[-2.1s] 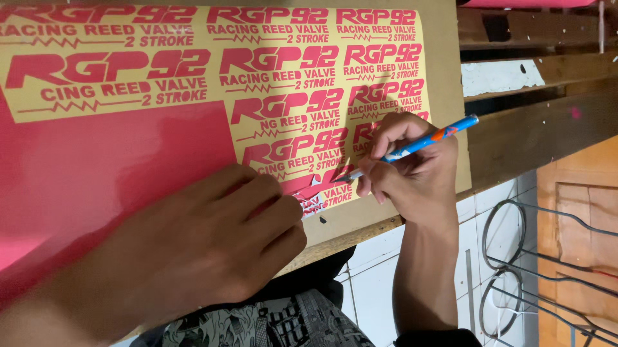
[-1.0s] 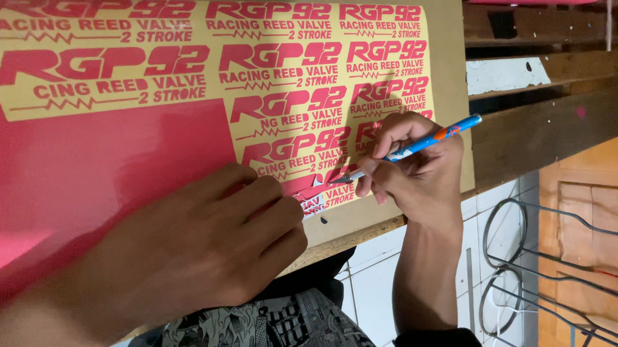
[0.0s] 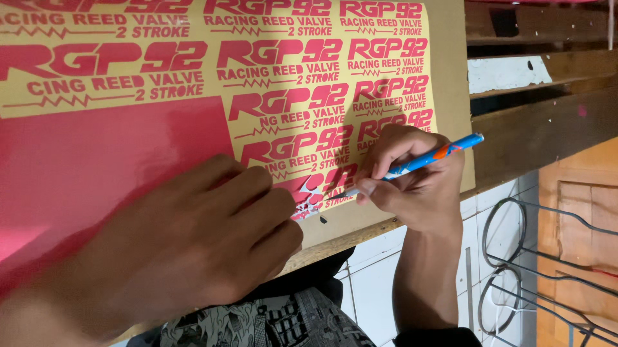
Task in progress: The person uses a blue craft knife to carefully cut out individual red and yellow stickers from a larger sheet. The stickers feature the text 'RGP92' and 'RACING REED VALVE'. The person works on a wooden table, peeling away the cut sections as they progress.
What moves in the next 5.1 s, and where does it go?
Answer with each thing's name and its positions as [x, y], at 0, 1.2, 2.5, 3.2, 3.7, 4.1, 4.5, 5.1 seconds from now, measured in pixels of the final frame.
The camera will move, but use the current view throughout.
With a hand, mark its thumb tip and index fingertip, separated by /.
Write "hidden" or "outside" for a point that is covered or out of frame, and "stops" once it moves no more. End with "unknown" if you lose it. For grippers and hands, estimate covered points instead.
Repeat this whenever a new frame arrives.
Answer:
blue craft knife: [405, 169] [397, 175] stops
left hand: [288, 217]/[268, 235] [282, 210]/[264, 232] [297, 213]/[255, 230] [296, 212]/[255, 229] [296, 214]/[251, 233] [295, 213]/[251, 231] [296, 211]/[250, 230] [294, 217]/[256, 225]
right hand: [356, 178]/[378, 176] [346, 190]/[368, 183] [344, 194]/[362, 182] [345, 192]/[361, 183] [347, 193]/[364, 183] [346, 193]/[362, 182] stops

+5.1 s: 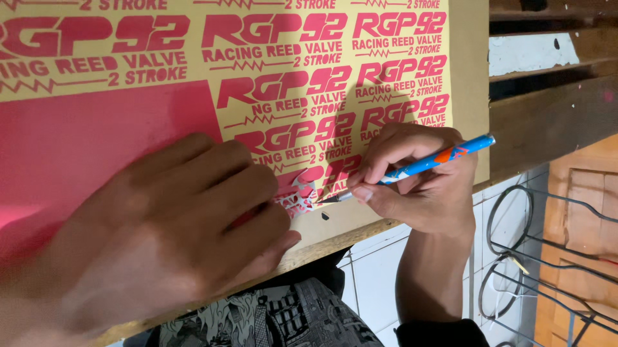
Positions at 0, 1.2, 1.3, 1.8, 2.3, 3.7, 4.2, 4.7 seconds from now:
blue craft knife: [407, 172] [406, 172] [405, 172] [407, 172] [383, 149] [431, 155] [401, 144] [397, 144]
strip of pink and white waste vinyl: [296, 198] [294, 200] [294, 200] [294, 199] [290, 201] [291, 219] [286, 217] [285, 220]
left hand: [294, 218]/[252, 227] [300, 224]/[248, 230] [298, 220]/[246, 228] [299, 228]/[250, 230] [299, 239]/[255, 233] [282, 255]/[249, 240] [285, 260]/[240, 244] [284, 261]/[239, 244]
right hand: [349, 188]/[366, 178] [348, 187]/[368, 177] [348, 188]/[367, 177] [350, 189]/[369, 178] [336, 197]/[358, 153] [390, 154]/[415, 157] [365, 145]/[386, 146] [363, 145]/[384, 146]

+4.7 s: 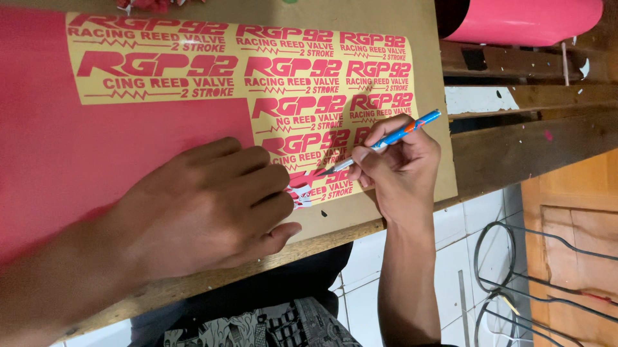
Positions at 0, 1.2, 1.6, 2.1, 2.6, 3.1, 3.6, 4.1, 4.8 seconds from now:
blue craft knife: [380, 146] [379, 148] [375, 150] [374, 151] [376, 149] [372, 152] [383, 154] [378, 158] [377, 158]
left hand: [299, 226]/[265, 212] [299, 224]/[264, 211] [299, 223]/[266, 210] [299, 224]/[263, 208] [296, 224]/[264, 208] [298, 223]/[260, 211] [299, 222]/[254, 214] [299, 223]/[254, 214] [294, 255]/[244, 223]
right hand: [356, 149]/[371, 146] [353, 149]/[370, 148] [348, 152]/[364, 148] [348, 154]/[364, 151] [352, 153]/[366, 148] [344, 158]/[359, 153] [354, 158]/[372, 152] [346, 163]/[364, 160] [342, 163]/[363, 162]

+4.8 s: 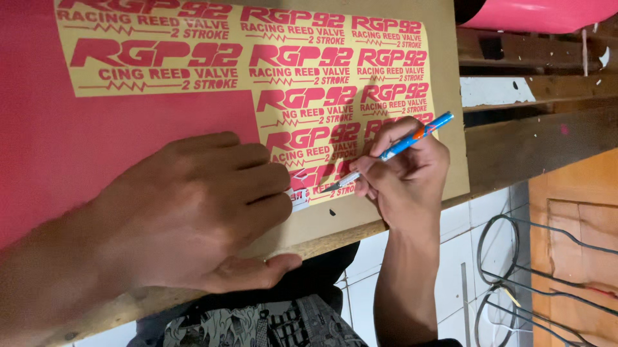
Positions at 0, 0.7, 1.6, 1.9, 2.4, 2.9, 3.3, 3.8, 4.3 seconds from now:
blue craft knife: [391, 152] [378, 151] [383, 150] [381, 144] [380, 147] [382, 150] [378, 153] [369, 155] [368, 153]
strip of pink and white waste vinyl: [298, 194] [288, 196] [286, 198] [282, 200] [280, 201] [260, 202] stops
left hand: [304, 257]/[251, 222] [278, 299]/[232, 230] [278, 294]/[232, 227] [277, 290]/[225, 226] [274, 291]/[231, 222] [266, 280]/[204, 218] [265, 283]/[203, 221] [270, 288]/[211, 219] [266, 281]/[208, 221]
right hand: [353, 158]/[376, 157] [343, 155]/[365, 156] [356, 156]/[372, 150] [352, 146]/[372, 144] [352, 149]/[369, 145] [357, 155]/[368, 152] [347, 157]/[367, 154] [337, 157]/[358, 159] [339, 154]/[359, 155]

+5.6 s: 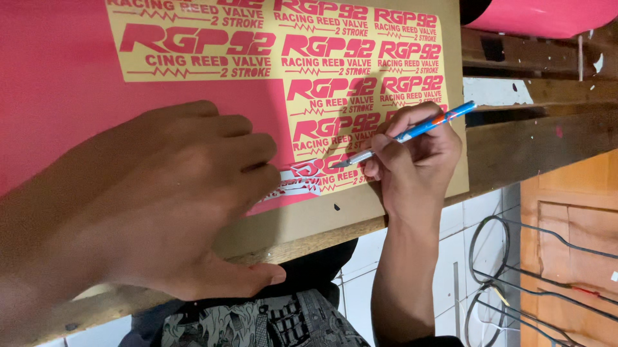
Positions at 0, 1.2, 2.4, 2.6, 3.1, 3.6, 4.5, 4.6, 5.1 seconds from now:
blue craft knife: [403, 137] [406, 142] [389, 142] [388, 143] [382, 148] [385, 148] [386, 145] [383, 147] [382, 149]
strip of pink and white waste vinyl: [293, 183] [289, 184] [285, 182] [283, 183] [284, 182] [283, 184] [273, 190] [273, 190] [266, 188]
left hand: [281, 278]/[233, 206] [281, 282]/[222, 212] [282, 285]/[215, 215] [276, 282]/[208, 214] [277, 286]/[207, 215] [281, 289]/[217, 210] [275, 296]/[199, 224] [275, 295]/[199, 223] [274, 274]/[203, 208]
right hand: [376, 136]/[394, 137] [376, 143]/[394, 142] [360, 146]/[378, 143] [357, 144]/[377, 142] [345, 150]/[368, 153] [353, 148]/[374, 150] [354, 144]/[374, 144] [353, 147]/[371, 148] [350, 150]/[367, 152]

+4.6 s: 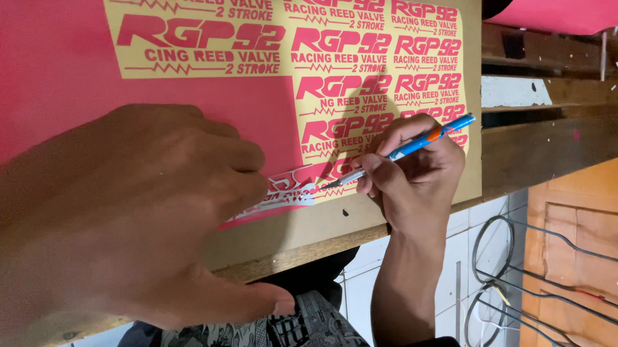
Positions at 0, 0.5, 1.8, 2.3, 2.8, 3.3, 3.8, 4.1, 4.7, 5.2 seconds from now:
blue craft knife: [398, 153] [396, 155] [394, 157] [397, 153] [415, 148] [413, 157] [492, 185] [470, 177] [447, 173] [448, 162]
strip of pink and white waste vinyl: [280, 197] [272, 194] [264, 199] [232, 154] [153, 45] outside outside outside hidden hidden
left hand: [280, 307]/[202, 231] [280, 285]/[207, 215] [200, 282]/[130, 203] unknown
right hand: [365, 152]/[384, 155] [361, 156]/[380, 158] [357, 159]/[378, 162] [367, 154]/[383, 155] [385, 143]/[404, 148] [388, 153]/[403, 157] [496, 170]/[483, 182] [459, 165]/[465, 176] [426, 166]/[437, 172] [426, 155]/[440, 159]

